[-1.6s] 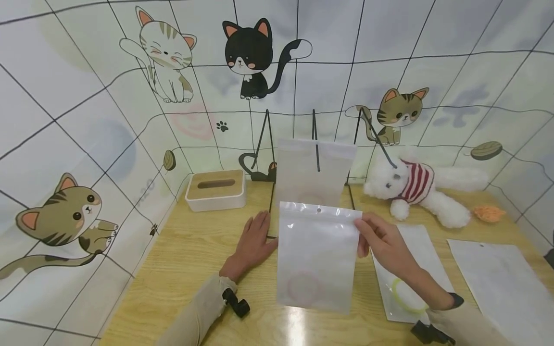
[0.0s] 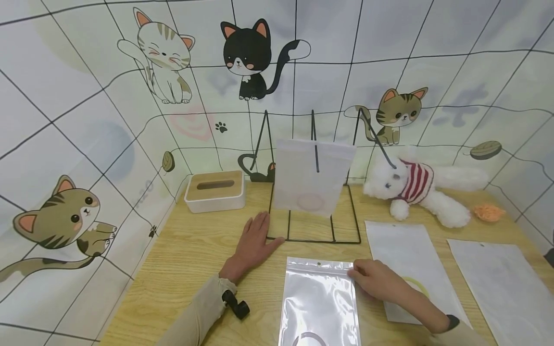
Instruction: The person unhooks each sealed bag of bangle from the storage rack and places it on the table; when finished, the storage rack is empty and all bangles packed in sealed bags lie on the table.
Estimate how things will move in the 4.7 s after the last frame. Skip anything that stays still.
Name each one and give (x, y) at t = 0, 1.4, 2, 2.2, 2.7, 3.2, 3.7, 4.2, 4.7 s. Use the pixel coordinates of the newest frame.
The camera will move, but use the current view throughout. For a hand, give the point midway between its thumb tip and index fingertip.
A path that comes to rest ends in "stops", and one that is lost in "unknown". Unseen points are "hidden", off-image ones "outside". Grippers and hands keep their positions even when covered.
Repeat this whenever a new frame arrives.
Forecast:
right hand: (356, 277) (342, 233) (355, 238) (364, 239) (380, 251) (367, 242) (353, 231) stops

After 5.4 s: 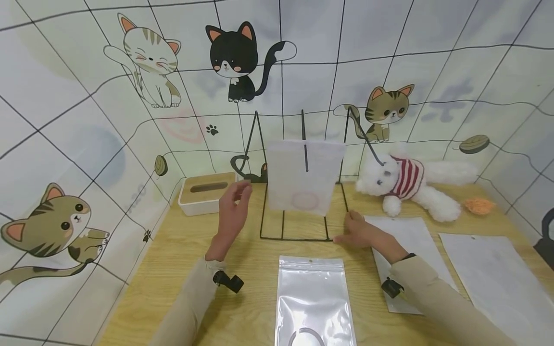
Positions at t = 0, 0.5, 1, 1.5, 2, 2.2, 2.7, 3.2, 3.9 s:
left hand: (255, 186) (270, 167) (274, 160) (276, 156) (278, 153) (280, 151) (279, 156) (280, 157) (283, 158)

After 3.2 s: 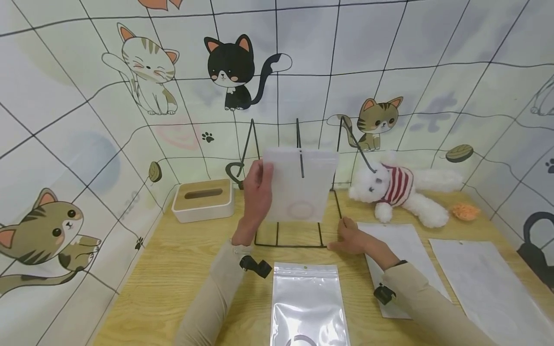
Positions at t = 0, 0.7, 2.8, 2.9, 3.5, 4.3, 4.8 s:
sealed bag with pink bangle: (299, 185) (297, 190) (298, 238) (290, 242) (259, 258) (208, 248) (196, 262)
left hand: (276, 163) (278, 165) (265, 206) (260, 209) (231, 222) (181, 209) (179, 214)

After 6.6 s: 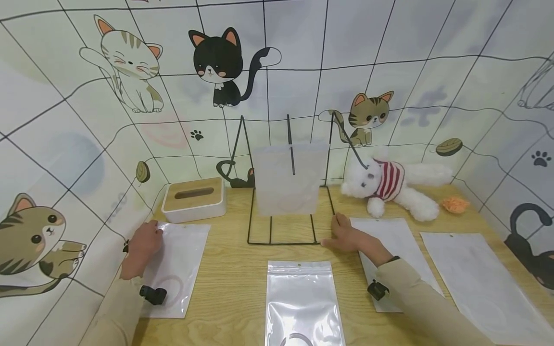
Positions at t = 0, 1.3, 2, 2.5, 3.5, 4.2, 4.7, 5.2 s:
sealed bag with pink bangle: (176, 268) (162, 270) stops
sealed bag with pale bangle: (291, 179) (291, 179) (291, 179) (291, 179) (290, 184) (289, 190) (289, 204) (289, 205)
left hand: (158, 229) (165, 213) (219, 196) (251, 175) (271, 171) (267, 175) (266, 183) (266, 186)

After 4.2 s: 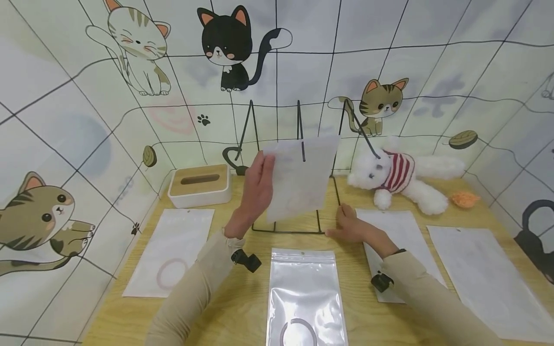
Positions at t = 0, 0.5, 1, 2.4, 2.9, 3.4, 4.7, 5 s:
sealed bag with pale bangle: (298, 178) (297, 193) (297, 194) (236, 216) (225, 237) (227, 253) (230, 284) (228, 289)
left hand: (275, 163) (274, 171) (273, 174) (202, 189) (200, 200) (209, 210) (217, 239) (215, 245)

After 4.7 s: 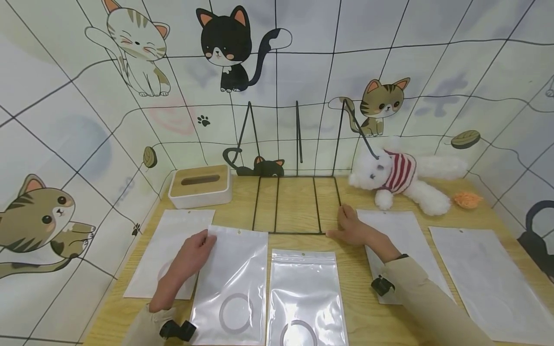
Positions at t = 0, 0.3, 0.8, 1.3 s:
left hand: (217, 240) (215, 246) (216, 249) (215, 251)

